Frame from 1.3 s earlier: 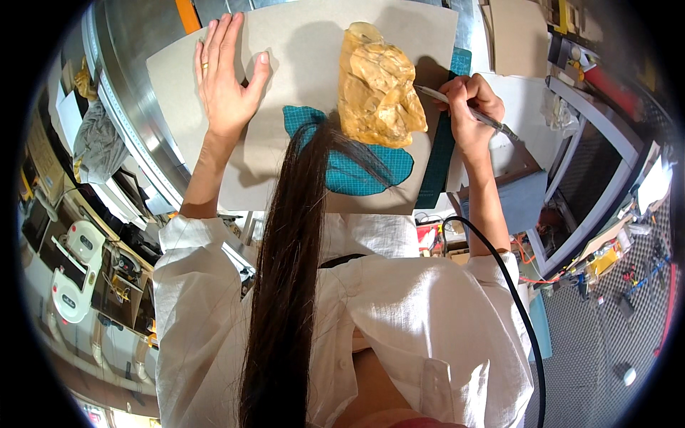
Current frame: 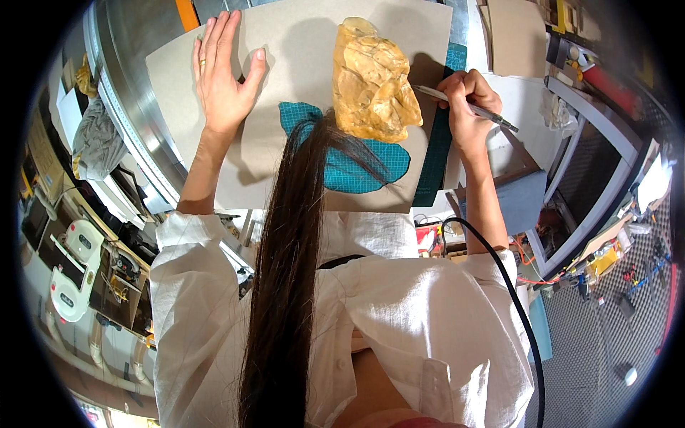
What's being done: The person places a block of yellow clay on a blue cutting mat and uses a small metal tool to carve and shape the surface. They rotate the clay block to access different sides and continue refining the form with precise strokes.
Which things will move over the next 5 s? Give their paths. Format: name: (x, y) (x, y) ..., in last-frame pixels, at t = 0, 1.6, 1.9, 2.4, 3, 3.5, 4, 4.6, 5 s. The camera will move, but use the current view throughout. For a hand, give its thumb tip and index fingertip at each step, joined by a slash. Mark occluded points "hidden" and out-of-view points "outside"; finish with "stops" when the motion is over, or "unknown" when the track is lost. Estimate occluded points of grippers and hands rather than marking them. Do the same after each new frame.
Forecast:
right hand: (450, 78)/(456, 98) (446, 89)/(451, 110) (448, 91)/(453, 111) (455, 87)/(457, 105) (469, 83)/(468, 107) (464, 84)/(466, 107) (463, 83)/(464, 106) (461, 79)/(461, 100) (445, 70)/(449, 89)

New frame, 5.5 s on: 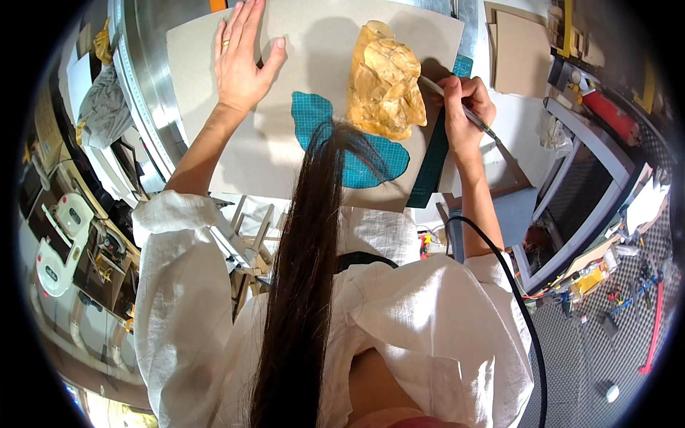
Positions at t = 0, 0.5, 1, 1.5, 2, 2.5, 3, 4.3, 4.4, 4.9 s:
silver pen-like tool: (459, 105) (460, 108) (460, 109) (490, 137) (461, 115) (462, 120) (462, 120) (470, 126) stops
right hand: (447, 79)/(450, 95) (449, 80)/(453, 100) (450, 82)/(451, 99) (500, 112)/(491, 127) (456, 91)/(460, 111) (451, 93)/(455, 113) (451, 95)/(457, 114) (457, 100)/(462, 118) stops

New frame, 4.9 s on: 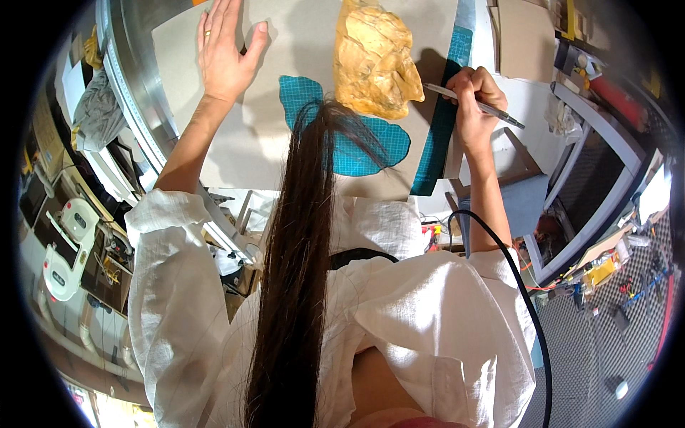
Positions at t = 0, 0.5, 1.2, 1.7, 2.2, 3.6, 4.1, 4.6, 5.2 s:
silver pen-like tool: (475, 104) (475, 104) (481, 114) (446, 145) (443, 145) stops
right hand: (459, 77)/(466, 96) (459, 78)/(468, 98) (478, 84)/(475, 102) (439, 116)/(447, 129) (433, 112)/(441, 128) (425, 112)/(435, 125) (422, 112)/(434, 124) (425, 112)/(435, 126) (436, 115)/(443, 131)

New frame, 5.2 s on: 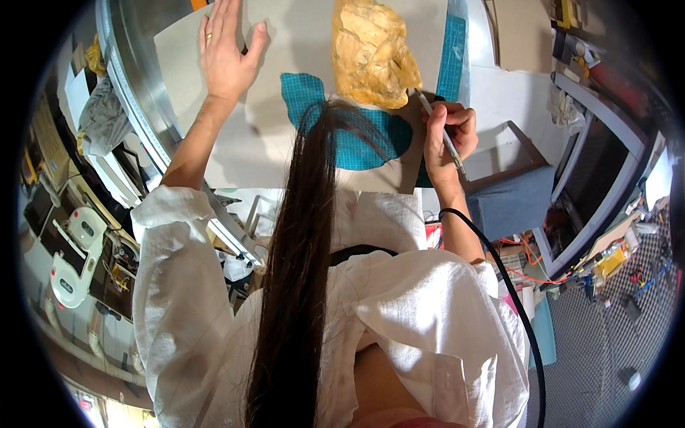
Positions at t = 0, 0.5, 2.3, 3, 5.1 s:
right hand: (436, 105)/(445, 121) (445, 104)/(447, 116) (426, 93)/(435, 107) (430, 95)/(439, 110) (436, 97)/(442, 115)

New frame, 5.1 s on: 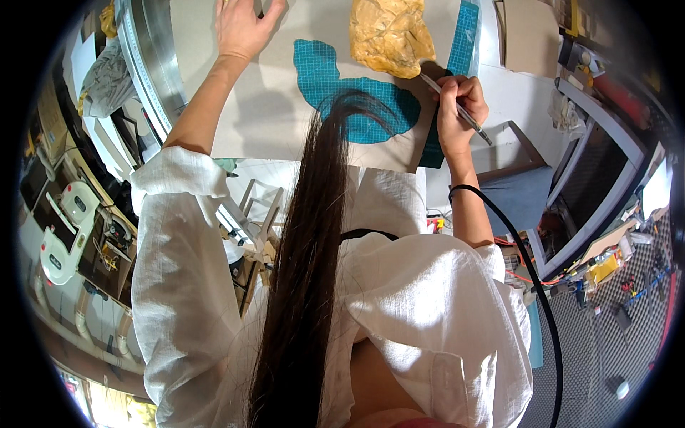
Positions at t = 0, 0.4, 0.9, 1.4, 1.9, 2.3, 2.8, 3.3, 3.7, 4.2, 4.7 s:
silver pen-like tool: (456, 107) (463, 108) (430, 126) (443, 119) (454, 106) (458, 67) (445, 20) outside (474, 7) (472, 25) (477, 13)
yellow clay block: (390, 28) (390, 28) (390, 28) (387, 21) (368, 21) (351, 18) (329, 12) (319, 1) (313, 3) stops
grey cardboard sheet with cutout: (316, 36) (316, 36) (316, 36) (318, 46) (315, 55) (319, 58) (320, 59) (321, 43) (315, 37) stops
blue-green cutting mat: (368, 117) (368, 117) (368, 117) (377, 114) (387, 110) (399, 94) (403, 72) (405, 47) (388, 30) stops
right hand: (446, 79)/(451, 96) (465, 84)/(462, 95) (400, 124)/(441, 97) (426, 114)/(454, 86) (446, 98)/(453, 69) (464, 64)/(450, 39) (457, 26)/outside outside outside outside/(462, 11) outside/(473, 9)

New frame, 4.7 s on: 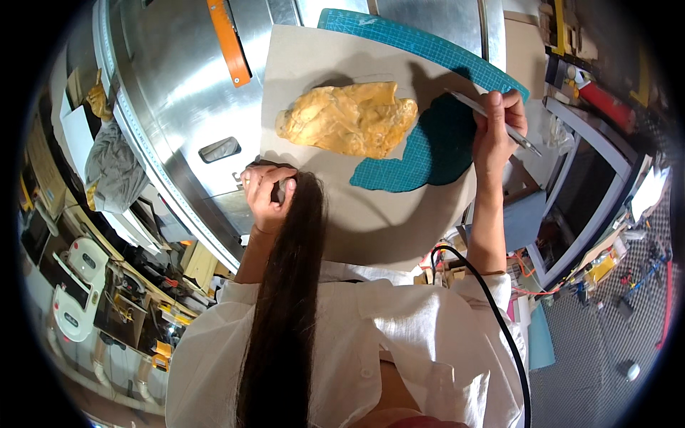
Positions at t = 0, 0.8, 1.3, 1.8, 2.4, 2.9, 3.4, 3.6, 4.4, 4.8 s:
silver pen-like tool: (497, 121) (467, 108) (466, 109) (467, 108) (470, 110) (472, 113) (459, 149) (454, 144) stops
right hand: (492, 94)/(493, 113) (464, 86)/(467, 105) (462, 86)/(466, 105) (462, 86)/(465, 106) (463, 86)/(466, 107) (466, 88)/(471, 110) (461, 132)/(461, 141) (453, 126)/(457, 139) (442, 123)/(450, 135) (442, 121)/(448, 139)

